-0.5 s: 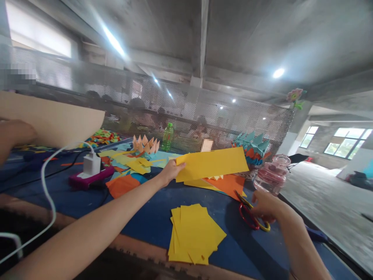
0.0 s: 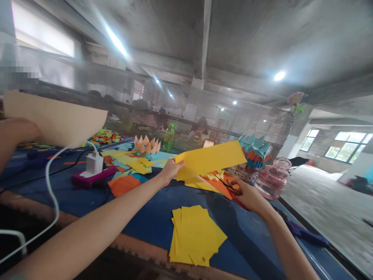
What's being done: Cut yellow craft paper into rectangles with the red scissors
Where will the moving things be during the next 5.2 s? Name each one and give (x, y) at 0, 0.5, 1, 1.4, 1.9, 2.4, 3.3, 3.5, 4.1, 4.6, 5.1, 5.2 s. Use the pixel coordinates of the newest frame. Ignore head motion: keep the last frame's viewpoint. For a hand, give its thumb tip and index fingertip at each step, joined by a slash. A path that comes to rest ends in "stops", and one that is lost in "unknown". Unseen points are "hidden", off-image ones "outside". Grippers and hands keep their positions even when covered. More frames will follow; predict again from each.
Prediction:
long yellow paper strip: (210, 160) (208, 153) (213, 157) (216, 158) (217, 159) (217, 159) (216, 159) (216, 159) (221, 162) stops
red scissors: (229, 186) (221, 194) (216, 192) stops
left hand: (189, 163)/(188, 162) (187, 158)/(186, 158) (193, 162)/(192, 161) (195, 163)/(194, 162) (195, 163)/(194, 163) (195, 163)/(194, 163) (195, 163)/(194, 162) (195, 163)/(194, 162) (197, 165)/(197, 165) (198, 167)/(199, 168) stops
right hand: (232, 196)/(230, 186) (210, 194)/(215, 194) (209, 185)/(209, 195) (209, 184)/(210, 194) (209, 184)/(209, 194) (208, 184)/(209, 195) (206, 185)/(208, 194) unknown

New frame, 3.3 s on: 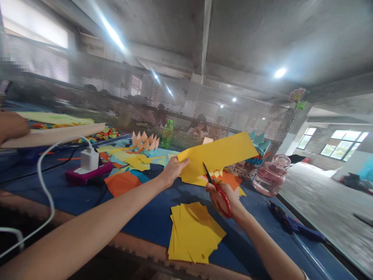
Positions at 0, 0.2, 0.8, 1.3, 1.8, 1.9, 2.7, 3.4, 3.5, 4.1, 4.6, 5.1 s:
long yellow paper strip: (216, 156) (216, 156) (221, 158) (222, 160) (223, 160) (221, 160) (213, 165) stops
left hand: (194, 160)/(193, 159) (194, 160)/(193, 159) (196, 162)/(197, 162) (198, 163)/(198, 165) (198, 163)/(198, 165) (197, 163)/(198, 165) (198, 165)/(200, 166) (201, 167)/(202, 166) (201, 167)/(202, 166) (201, 167)/(202, 166) (202, 168)/(204, 167) (203, 171)/(205, 168)

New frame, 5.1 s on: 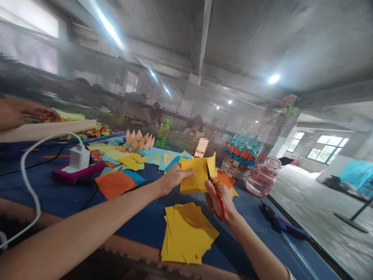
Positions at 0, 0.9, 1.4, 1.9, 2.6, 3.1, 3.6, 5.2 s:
long yellow paper strip: (211, 166) (211, 167) (213, 167) (213, 169) (212, 169) (210, 174) (210, 189) (210, 189)
red scissors: (214, 191) (214, 191) (216, 190) (216, 191) (215, 191) (216, 192) (230, 186) (239, 207)
yellow paper square: hidden hidden hidden hidden hidden (187, 177) (183, 170) (190, 184)
yellow paper rectangle: hidden hidden hidden hidden hidden (187, 192) (191, 229) (191, 227)
left hand: (199, 172)/(200, 169) (199, 172)/(201, 168) (201, 173)/(202, 173) (202, 174)/(203, 173) (201, 175)/(203, 174) (196, 181)/(196, 179) (182, 164)/(179, 165) (196, 171)/(193, 173)
right hand: (206, 179)/(209, 197) (204, 181)/(207, 198) (207, 179)/(207, 198) (207, 179)/(208, 194) (205, 179)/(209, 195) (205, 182)/(206, 198) (220, 177)/(222, 185) (201, 210)/(198, 203)

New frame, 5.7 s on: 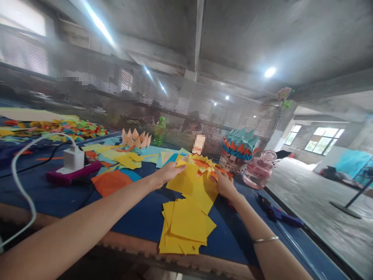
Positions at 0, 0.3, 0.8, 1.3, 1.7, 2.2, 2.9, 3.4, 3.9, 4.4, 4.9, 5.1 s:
long yellow paper strip: (206, 191) (206, 190) (206, 168) (201, 169) (194, 163) (202, 170) (201, 171) (200, 169) (200, 168) (197, 163) (199, 169) (199, 170)
yellow paper square: (182, 179) (182, 178) (181, 174) (181, 172) (177, 168) hidden hidden hidden hidden hidden hidden hidden
left hand: (190, 167)/(186, 172) (189, 168)/(186, 172) (186, 165)/(184, 167) (185, 162)/(184, 164) (181, 158)/(180, 154) (187, 160)/(183, 147) (189, 161)/(193, 164) (187, 158)/(191, 162) (187, 158)/(192, 161) (188, 158)/(192, 160) (189, 160)/(193, 160) (189, 161)/(194, 162)
right hand: (212, 177)/(213, 168) (211, 181)/(215, 169) (222, 166)/(219, 167) (214, 167)/(211, 168) (219, 164)/(209, 168) (195, 178)/(193, 185) (196, 178)/(192, 185) (190, 186)/(191, 190) (191, 185)/(192, 189) (193, 181)/(190, 189) (195, 180)/(193, 188) (194, 180)/(192, 191)

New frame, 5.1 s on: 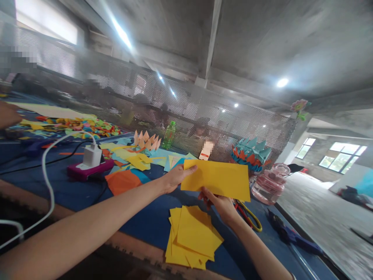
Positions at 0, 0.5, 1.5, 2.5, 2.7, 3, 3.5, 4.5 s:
long yellow paper strip: (216, 180) (216, 178) (203, 167) (196, 153) (197, 153) (204, 158) (206, 162) (207, 162)
red scissors: (245, 212) (245, 212) (245, 212) (218, 194) (219, 197) (218, 195) stops
left hand: (200, 168)/(204, 169) (203, 174)/(204, 173) (193, 168)/(192, 170) (185, 157)/(186, 159) (186, 157)/(187, 158) (191, 161)/(192, 164) (194, 164)/(196, 167) (195, 165)/(197, 168)
right hand: (203, 188)/(200, 199) (205, 187)/(201, 199) (234, 190)/(235, 194) (207, 196)/(212, 191) (207, 192)/(210, 194) (208, 188)/(209, 195) (209, 187)/(209, 194) (207, 186)/(206, 196)

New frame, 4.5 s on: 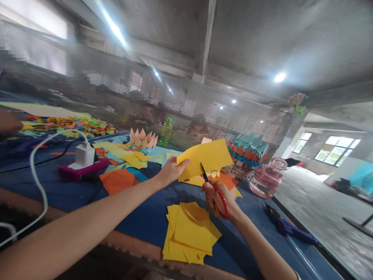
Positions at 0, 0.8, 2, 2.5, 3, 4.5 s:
long yellow paper strip: (204, 159) (206, 161) (207, 163) (208, 167) (209, 168) (210, 170)
left hand: (192, 161)/(194, 164) (194, 163)/(195, 164) (196, 165)/(197, 166) (198, 168)/(199, 171) (200, 169)/(201, 168) (202, 172)/(203, 168)

